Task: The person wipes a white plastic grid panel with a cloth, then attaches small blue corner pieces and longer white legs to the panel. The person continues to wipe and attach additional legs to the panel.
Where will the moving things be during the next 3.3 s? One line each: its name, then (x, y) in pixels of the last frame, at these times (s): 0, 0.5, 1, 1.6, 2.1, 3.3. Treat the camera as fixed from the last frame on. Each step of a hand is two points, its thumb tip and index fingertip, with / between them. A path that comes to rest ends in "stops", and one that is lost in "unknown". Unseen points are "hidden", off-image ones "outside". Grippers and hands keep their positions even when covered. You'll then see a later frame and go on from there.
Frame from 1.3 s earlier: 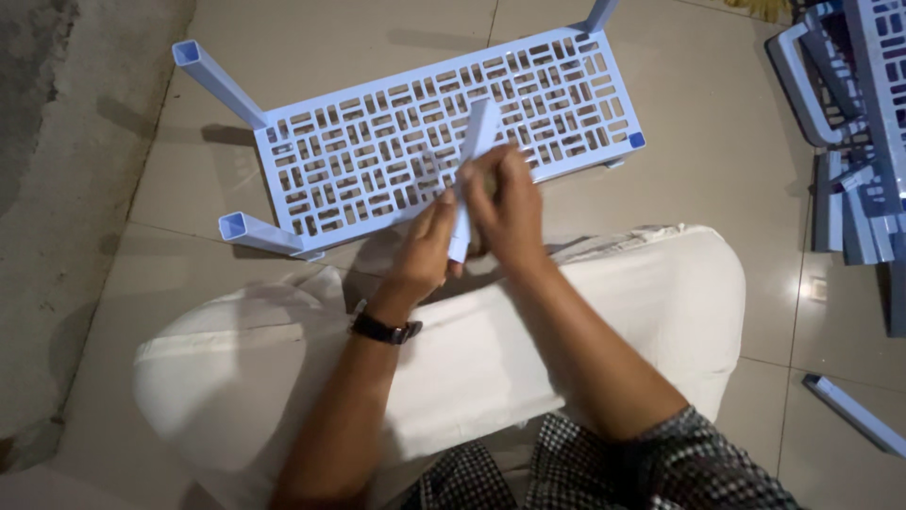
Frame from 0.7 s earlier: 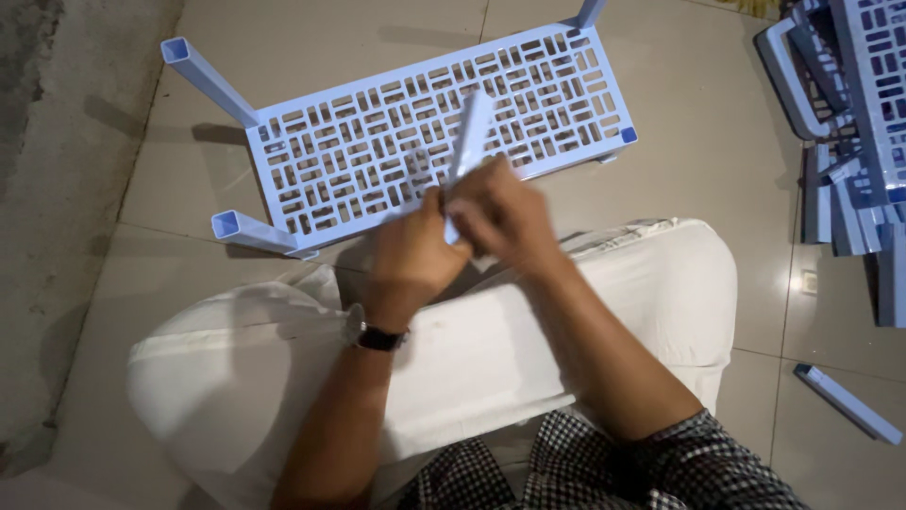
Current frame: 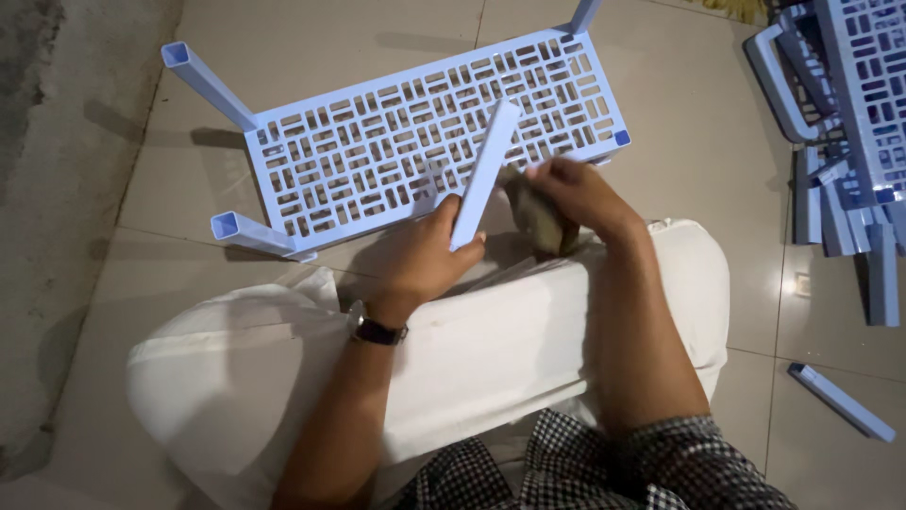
light blue square plastic leg: (484, 174) (574, 150) (658, 101) (642, 112) hidden (654, 128)
left hand: (484, 240)/(464, 219) (547, 226)/(517, 198) (550, 180)/(546, 157) (638, 102)/(627, 85) unknown
right hand: (533, 162)/(534, 171) (593, 82)/(587, 65) (666, 77)/(683, 67) (645, 91)/(674, 79) (625, 89)/(641, 50) (712, 54)/(715, 34)

